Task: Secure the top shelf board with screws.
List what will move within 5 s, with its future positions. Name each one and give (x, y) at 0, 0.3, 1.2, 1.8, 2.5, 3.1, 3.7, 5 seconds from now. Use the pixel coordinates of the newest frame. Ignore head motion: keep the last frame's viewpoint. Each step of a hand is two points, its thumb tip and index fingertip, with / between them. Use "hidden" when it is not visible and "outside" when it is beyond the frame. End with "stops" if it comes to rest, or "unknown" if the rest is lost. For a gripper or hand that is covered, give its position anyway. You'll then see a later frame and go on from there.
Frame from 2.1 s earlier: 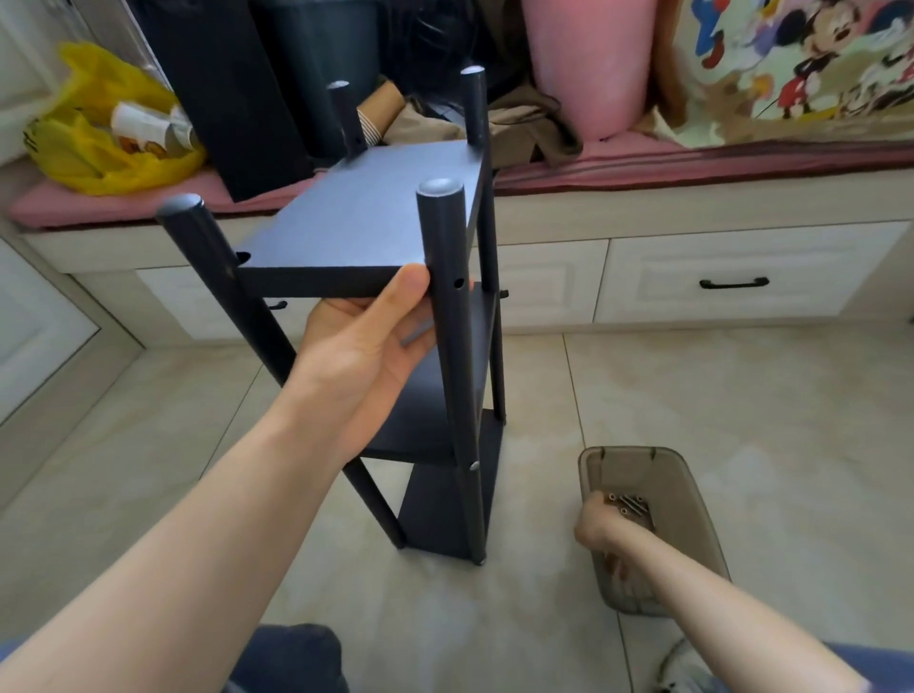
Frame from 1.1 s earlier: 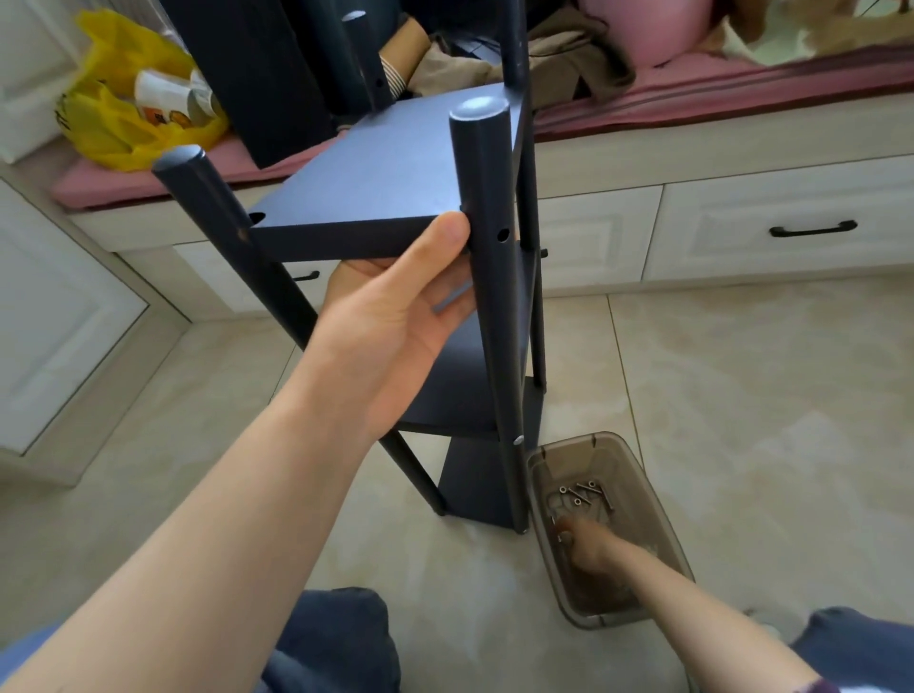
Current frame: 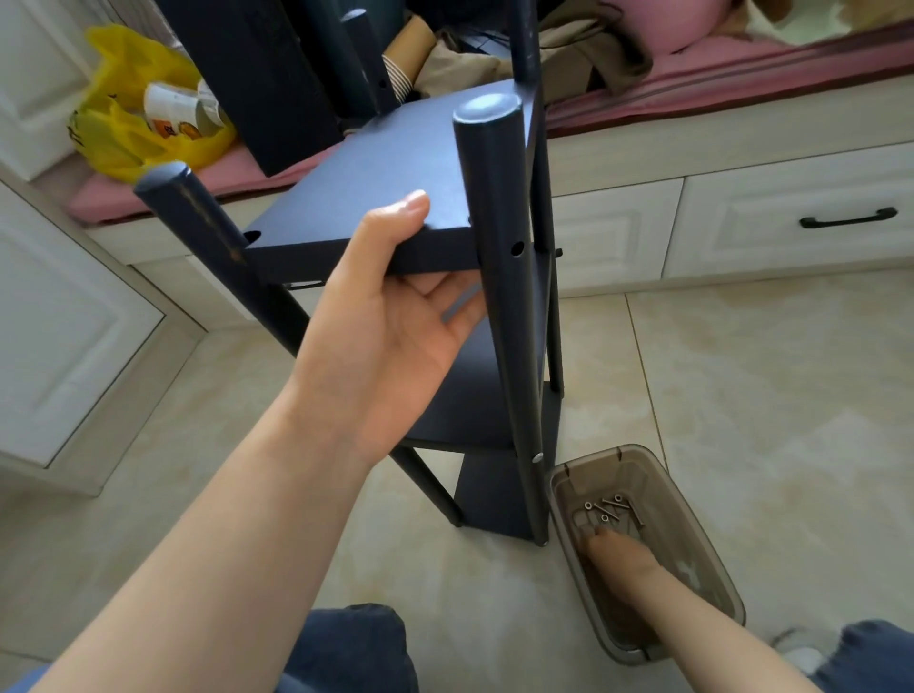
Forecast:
black top shelf board: (400, 174) (376, 168) (379, 148) (390, 144) (365, 146) (365, 140) (385, 143) (384, 155)
silver screw: hidden hidden (573, 337) (549, 266) (528, 252) (524, 249) (530, 245) (544, 242)
left hand: (440, 210)/(466, 235) (449, 210)/(473, 227) (422, 195)/(475, 198) (431, 192)/(496, 204) (437, 197)/(477, 199) (448, 204)/(487, 185) (422, 175)/(473, 165) (450, 212)/(470, 179)
right hand: (611, 550)/(591, 538) (606, 518)/(601, 512) (595, 332)/(588, 337) (578, 305)/(578, 279) (533, 281)/(540, 261) (520, 268)/(527, 252) (513, 258)/(532, 147) (554, 260)/(496, 188)

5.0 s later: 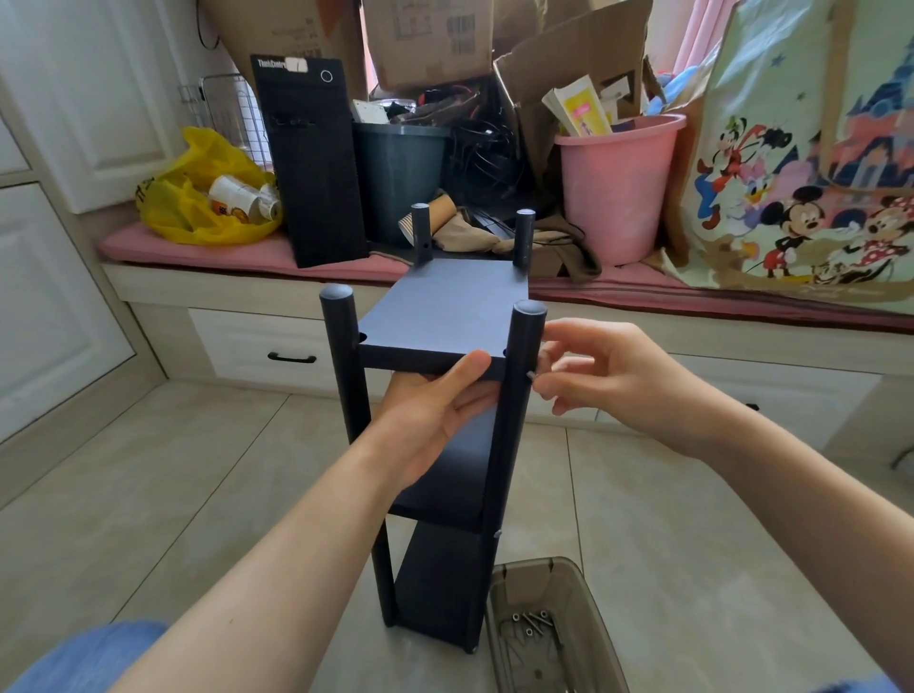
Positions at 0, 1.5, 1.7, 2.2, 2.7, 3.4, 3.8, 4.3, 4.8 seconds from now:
black top shelf board: (450, 307) (444, 309) (444, 306) (456, 294) (452, 295) (449, 293) stops
left hand: (485, 348)/(491, 329) (487, 356)/(492, 350) (485, 354)/(479, 396) (541, 372)/(518, 337) (541, 357)/(530, 333) stops
right hand: (536, 387)/(510, 341) (523, 374)/(512, 339) (524, 376)/(511, 342) (529, 353)/(513, 339) (511, 283)/(483, 322) (486, 308)/(485, 322) (486, 297)/(487, 320) stops

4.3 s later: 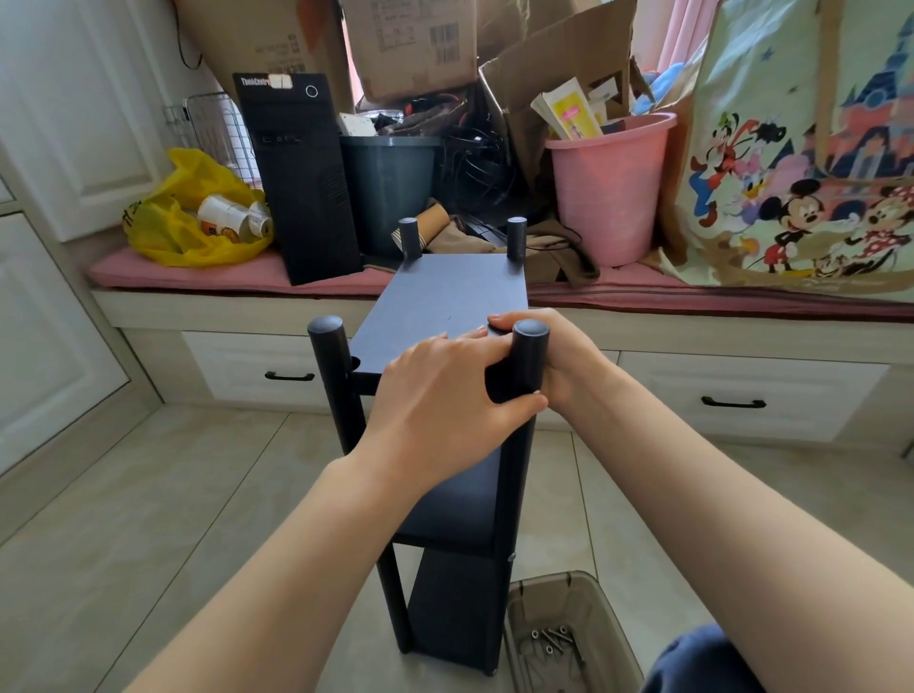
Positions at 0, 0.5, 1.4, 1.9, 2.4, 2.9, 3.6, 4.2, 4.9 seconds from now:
black shelf rack frame: (457, 500) (457, 500) (457, 500) (457, 500) (457, 500) (457, 500) (457, 500) (390, 461) (334, 469)
black top shelf board: (446, 304) (446, 307) (464, 318) (480, 329) (492, 323) (486, 318) (468, 309) (307, 299) (144, 459)
left hand: (548, 383)/(530, 350) (551, 385)/(532, 355) (536, 387)/(511, 361) (538, 379)/(508, 362) (540, 380)/(513, 356) (543, 392)/(499, 351) (554, 386)/(519, 344) (398, 324)/(382, 323) (142, 498)/(149, 485)
right hand: (485, 319)/(498, 332) (487, 316)/(491, 332) (551, 484)/(539, 488) (543, 643)/(543, 647) (538, 634)/(534, 637) (547, 641)/(537, 632) (583, 427)/(553, 448) (435, 352)/(415, 382) (218, 448)/(213, 472)

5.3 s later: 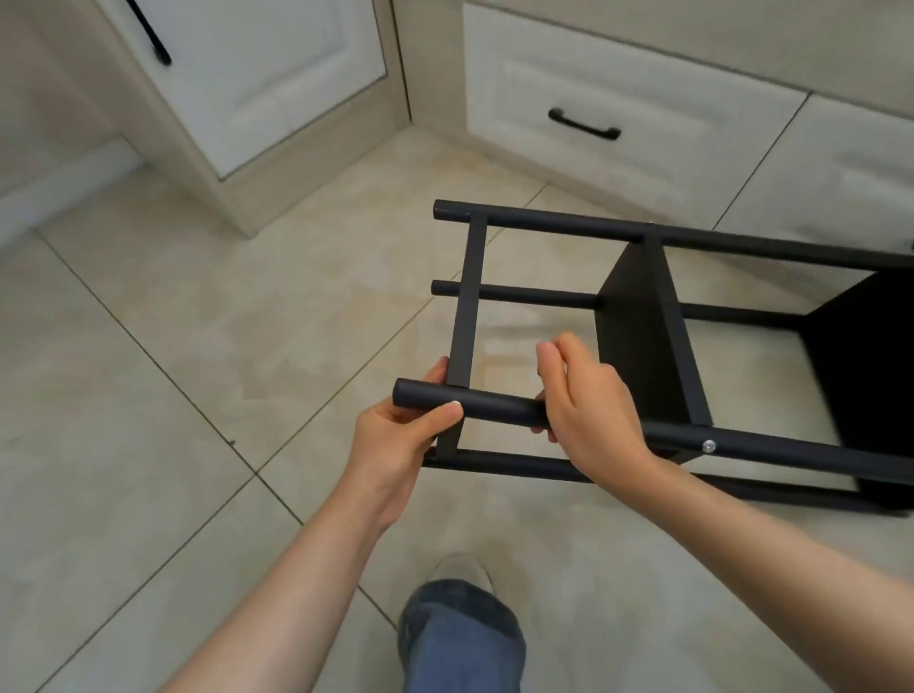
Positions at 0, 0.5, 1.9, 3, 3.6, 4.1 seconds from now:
black shelf rack frame: (650, 343) (640, 384) (643, 406) (637, 412) (635, 395) (634, 397)
black top shelf board: (463, 329) (461, 385) (459, 384) (449, 392) stops
silver screw: hidden (461, 488) (458, 500) (449, 519) stops
small metal nut: hidden hidden (471, 275) (465, 289) (464, 395) (463, 498)
left hand: (464, 413)/(452, 381) (461, 500)/(449, 450) (461, 507)/(433, 495) (461, 529)/(443, 511) (453, 530)/(430, 519) (459, 536)/(450, 435)
right hand: (539, 350)/(535, 377) (532, 422)/(530, 440) (470, 277)/(474, 277) (465, 285)/(474, 281) (478, 447)/(463, 444) (459, 485)/(450, 492)

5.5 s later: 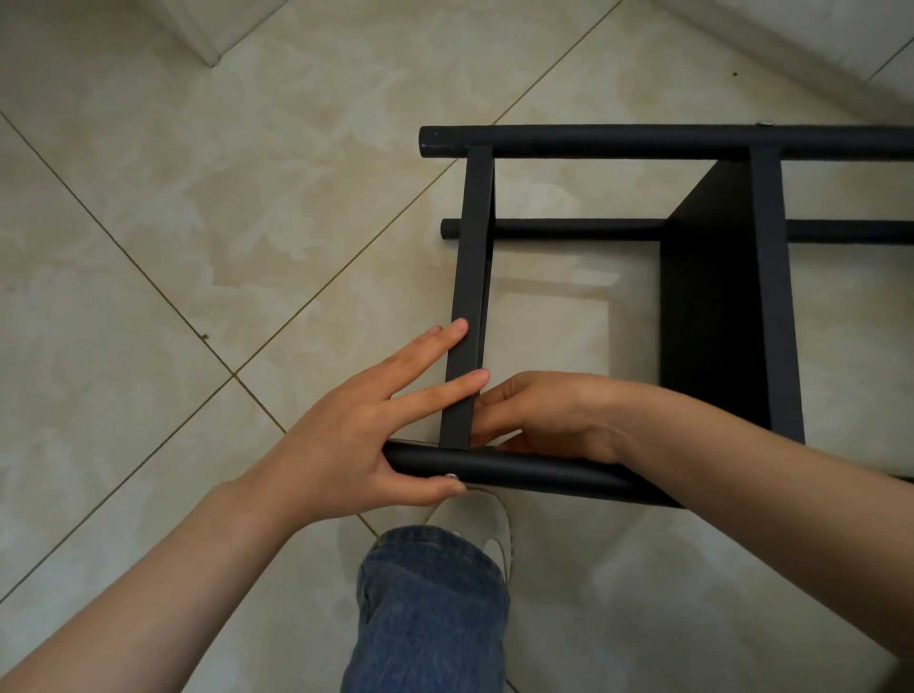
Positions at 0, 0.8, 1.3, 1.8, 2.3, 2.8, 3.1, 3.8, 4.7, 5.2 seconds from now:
black shelf rack frame: (725, 307) (742, 287) (750, 277) (751, 273) (752, 276) stops
black top shelf board: (471, 297) (480, 278) (486, 266) stops
silver screw: (451, 477) (452, 452) (455, 439) stops
left hand: (460, 476)/(485, 367) (461, 458)/(491, 349) (463, 449)/(496, 340) stops
right hand: (457, 435)/(446, 447) (461, 414)/(450, 421) (460, 406)/(460, 416) (467, 399)/(457, 413) (467, 403)/(463, 412) (460, 404)/(453, 414) (468, 402)/(464, 415) (465, 402)/(458, 416) (468, 400)/(472, 415) (466, 407)/(468, 420)

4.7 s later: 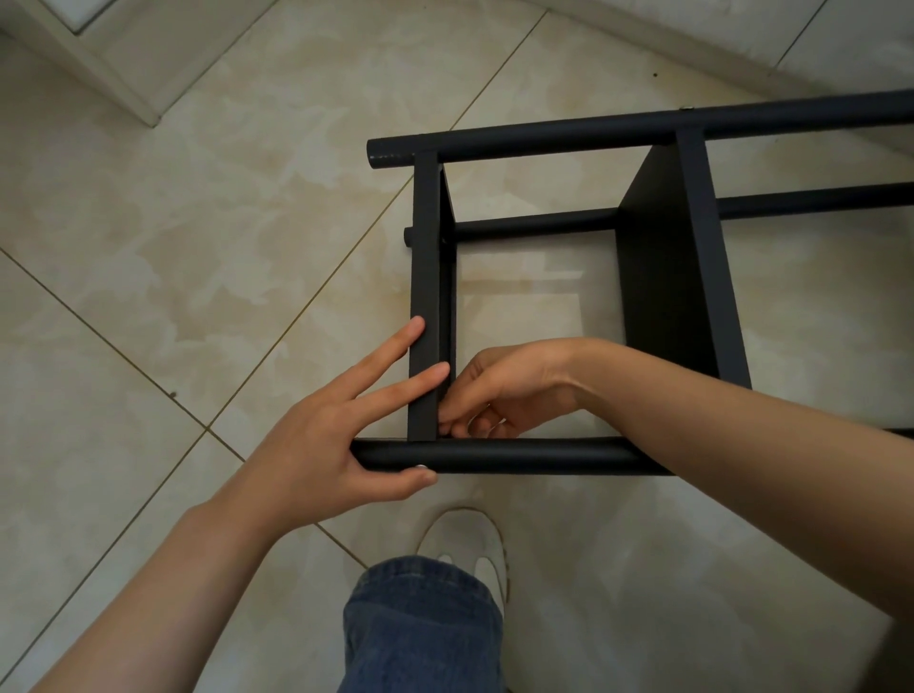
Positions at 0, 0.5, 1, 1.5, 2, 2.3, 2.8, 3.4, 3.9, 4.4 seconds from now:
black shelf rack frame: (678, 272) (677, 275) (676, 272) (676, 273) (672, 276) (671, 276) (674, 275) (716, 288) outside hidden
black top shelf board: (431, 293) (431, 296) (430, 294) (431, 295) (429, 294) (427, 295) (427, 302) (438, 303) (491, 230) hidden
silver screw: (421, 466) (421, 467) (420, 468) (422, 467) (420, 466) (419, 466) hidden hidden (484, 418) hidden
left hand: (431, 474)/(447, 362) (431, 474)/(446, 365) (431, 476)/(447, 364) (431, 480)/(448, 360) (431, 480)/(445, 357) (432, 479)/(450, 363) (436, 483)/(386, 365) (433, 431)/(416, 356) (480, 422)/(460, 313) unknown
right hand: (435, 424)/(440, 439) (434, 431)/(436, 445) (433, 429)/(435, 442) (430, 430)/(430, 445) (425, 428)/(417, 443) (431, 429)/(417, 441) (443, 420)/(432, 437) (501, 435)/(479, 402) (668, 413)/(595, 376) unknown

